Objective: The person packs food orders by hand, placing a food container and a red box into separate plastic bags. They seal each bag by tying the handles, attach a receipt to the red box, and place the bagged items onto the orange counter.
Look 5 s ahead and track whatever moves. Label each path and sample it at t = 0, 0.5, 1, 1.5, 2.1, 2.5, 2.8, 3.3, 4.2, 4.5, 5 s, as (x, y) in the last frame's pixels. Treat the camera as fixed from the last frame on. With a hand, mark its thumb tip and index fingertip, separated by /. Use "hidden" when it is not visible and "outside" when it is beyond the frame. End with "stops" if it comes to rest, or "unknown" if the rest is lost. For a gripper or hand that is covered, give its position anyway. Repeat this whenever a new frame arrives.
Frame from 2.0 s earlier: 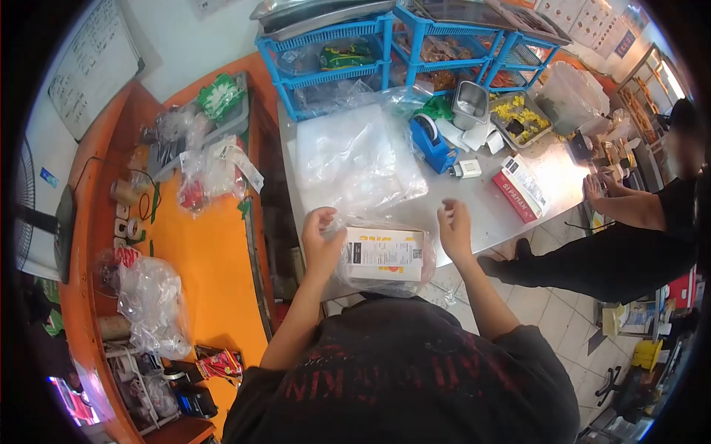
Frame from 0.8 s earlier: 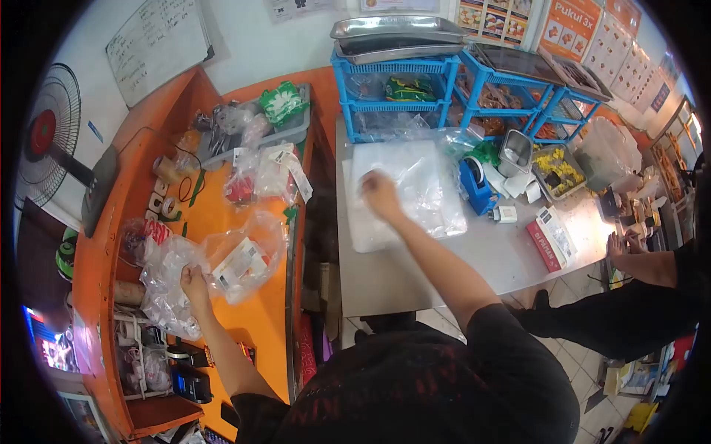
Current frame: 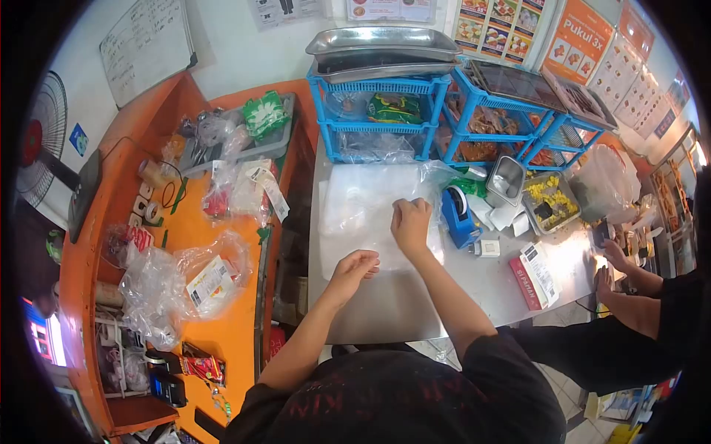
clear plastic bag: hidden hidden hidden hidden hidden (382, 218) (391, 215) (455, 243) (331, 293) (311, 316) (371, 296)
clear plastic wrapper of bag stack: (413, 200) (403, 198) (423, 193) (423, 181) stops
left hand: (373, 261)/(376, 256) (376, 264)/(381, 262) (402, 274)/(388, 241) (381, 215)/(383, 216) (385, 247)/(378, 230) (383, 266)/(376, 263) (374, 247)/(369, 246) (398, 269)/(401, 272) (340, 315)/(357, 314) (344, 293)/(356, 290) (343, 280)/(353, 283)
right hand: (400, 220)/(396, 206) (403, 192)/(405, 193) (444, 142)/(444, 149) (442, 124)/(440, 127) (385, 206)/(384, 203) (381, 226)/(385, 223) (399, 161)/(400, 170) (477, 195)/(447, 199) (339, 320)/(346, 322) (354, 299)/(357, 299) (407, 293)/(395, 278)

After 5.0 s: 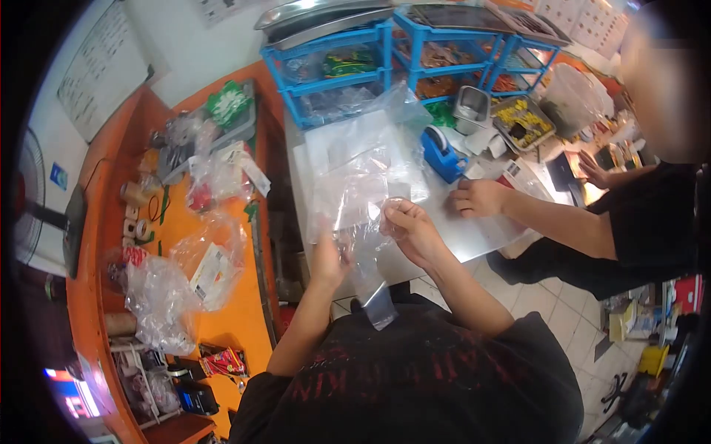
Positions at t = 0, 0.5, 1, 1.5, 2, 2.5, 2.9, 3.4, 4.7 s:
red box with receipt: (522, 181) (522, 181) (522, 181) (522, 181) (522, 181) (522, 181) (524, 191) (399, 222) (361, 253)
clear plastic bag: (361, 228) (398, 248) (376, 194) (377, 237) (373, 222) (360, 232) (369, 242) (366, 247) (360, 254)
left hand: (331, 221)/(342, 222) (383, 255)/(383, 254) (276, 225)/(278, 221) (290, 224)/(294, 217) (339, 216)/(340, 221) (319, 245)/(318, 238) (315, 250)/(303, 238) (341, 265)/(335, 230) (333, 236)/(331, 204)
right hand: (394, 211)/(380, 202) (376, 212)/(381, 238) (467, 180)/(449, 185) (427, 197)/(402, 238) (406, 214)/(411, 195) (409, 237)/(412, 216) (512, 202)/(538, 165) (414, 242)/(412, 178) (380, 287)/(409, 229)

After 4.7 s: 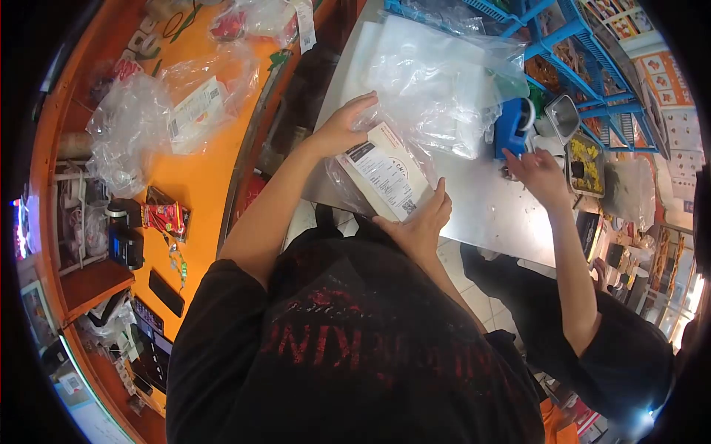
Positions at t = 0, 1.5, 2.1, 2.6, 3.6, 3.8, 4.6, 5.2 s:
red box with receipt: (384, 173) (398, 166) (423, 174) stops
clear plastic bag: (378, 172) (395, 169) (419, 174) (457, 130) (472, 114) (513, 161) (423, 171) (431, 174)
left hand: (360, 134)/(379, 100) (361, 163)/(349, 141) (359, 146)/(357, 138) (361, 140)/(345, 93) (473, 76)/(474, 57) (431, 114)/(434, 97) (386, 207)/(401, 148) (406, 183)/(411, 122)
right hand: (378, 219)/(446, 182) (440, 192)/(437, 185) (472, 183)/(474, 178) (536, 98)/(545, 68) (508, 79)/(512, 52) (572, 125)/(574, 116) (413, 145)/(413, 136) (470, 131)/(480, 127)

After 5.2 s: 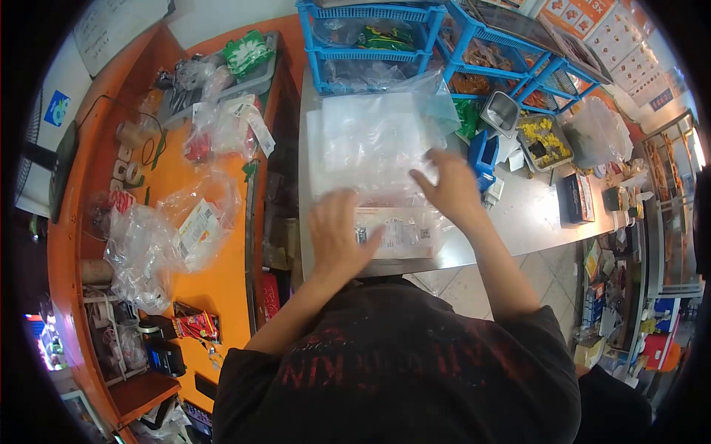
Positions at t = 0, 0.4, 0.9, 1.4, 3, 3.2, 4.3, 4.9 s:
red box with receipt: (394, 233) (398, 229) (395, 250) (404, 233) (385, 235) (383, 236) (382, 238) (390, 246)
clear plastic bag: (394, 228) (403, 227) (397, 241) (395, 220) (381, 241) (377, 239) (370, 242) (383, 257)
crumpled white paper: (497, 118) (497, 118) (497, 118) (497, 118) (497, 118) (515, 96) (468, 135) (468, 135)
left hand: (379, 242)/(362, 195) (328, 230)/(321, 218) (363, 243)/(355, 185) (398, 276)/(395, 261) (369, 237)/(367, 231) (370, 228)/(365, 222) (360, 239)/(362, 233) (380, 242)/(379, 226)
right hand: (412, 180)/(422, 170) (504, 173)/(501, 173) (388, 234)/(388, 232) (326, 158)/(328, 165) (502, 109)/(505, 109) (515, 98)/(517, 98) (504, 109)/(507, 114) (383, 221)/(382, 216)

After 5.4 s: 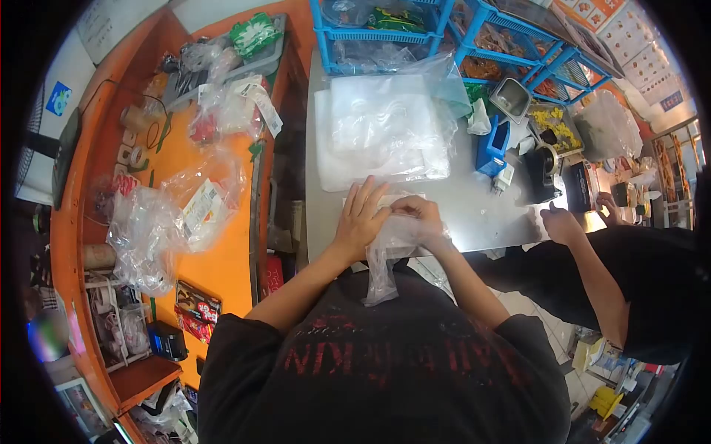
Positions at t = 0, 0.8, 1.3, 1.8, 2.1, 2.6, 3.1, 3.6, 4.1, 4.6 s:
red box with receipt: (396, 230) (400, 222) (399, 223) (399, 223) (399, 222) (389, 222) (382, 220) (383, 222) (357, 225) (349, 218)
clear plastic bag: (391, 239) (383, 213) (382, 214) (382, 214) (378, 214) (387, 219) (375, 224) (373, 203) (371, 211) (369, 200)
left hand: (383, 218)/(383, 208) (388, 215)/(388, 211) (387, 213)/(387, 208) (388, 212)/(385, 205) (387, 220)/(385, 219) (393, 213)/(392, 206) (378, 222)/(370, 195) (351, 185)/(331, 154) (342, 219)/(319, 207) (334, 231)/(301, 192)
right hand: (396, 215)/(395, 210) (392, 232)/(393, 224) (396, 217)/(394, 224) (397, 216)/(397, 222) (399, 214)/(400, 216) (403, 209)/(401, 213) (402, 209)/(404, 212) (376, 209)/(380, 197) (367, 187)/(366, 205) (351, 207)/(358, 178)

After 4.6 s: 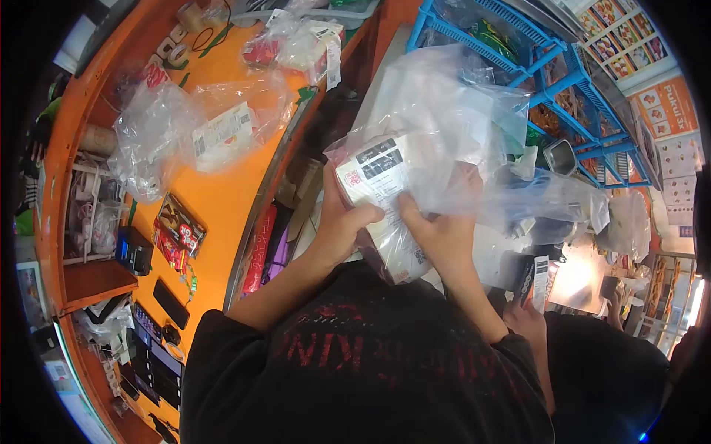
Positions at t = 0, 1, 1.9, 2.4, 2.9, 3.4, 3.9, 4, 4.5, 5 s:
red box with receipt: (388, 203) (382, 191) (276, 224) (212, 173) (224, 175) stops
clear plastic bag: (417, 194) (412, 174) (282, 202) (210, 167) (222, 171) stops
clear plastic bag: hidden hidden hidden hidden hidden (434, 129) (440, 130) (438, 130) (517, 90) (501, 161)
left hand: (377, 212)/(356, 157) (377, 194)/(347, 146) (252, 226)/(247, 209) (195, 168)/(189, 173) (335, 162)/(298, 130) (439, 180)/(434, 162) (430, 129)/(427, 128) (428, 129)/(423, 128) (439, 143)/(441, 109) (451, 214)/(456, 219)
right hand: (408, 196)/(429, 171) (405, 187)/(415, 165) (292, 220)/(291, 174) (311, 216)/(316, 196) (491, 247)/(502, 243) (440, 138)/(448, 135) (439, 135)/(446, 134) (441, 136)/(444, 135) (569, 63)/(553, 78) (576, 133)/(558, 123)

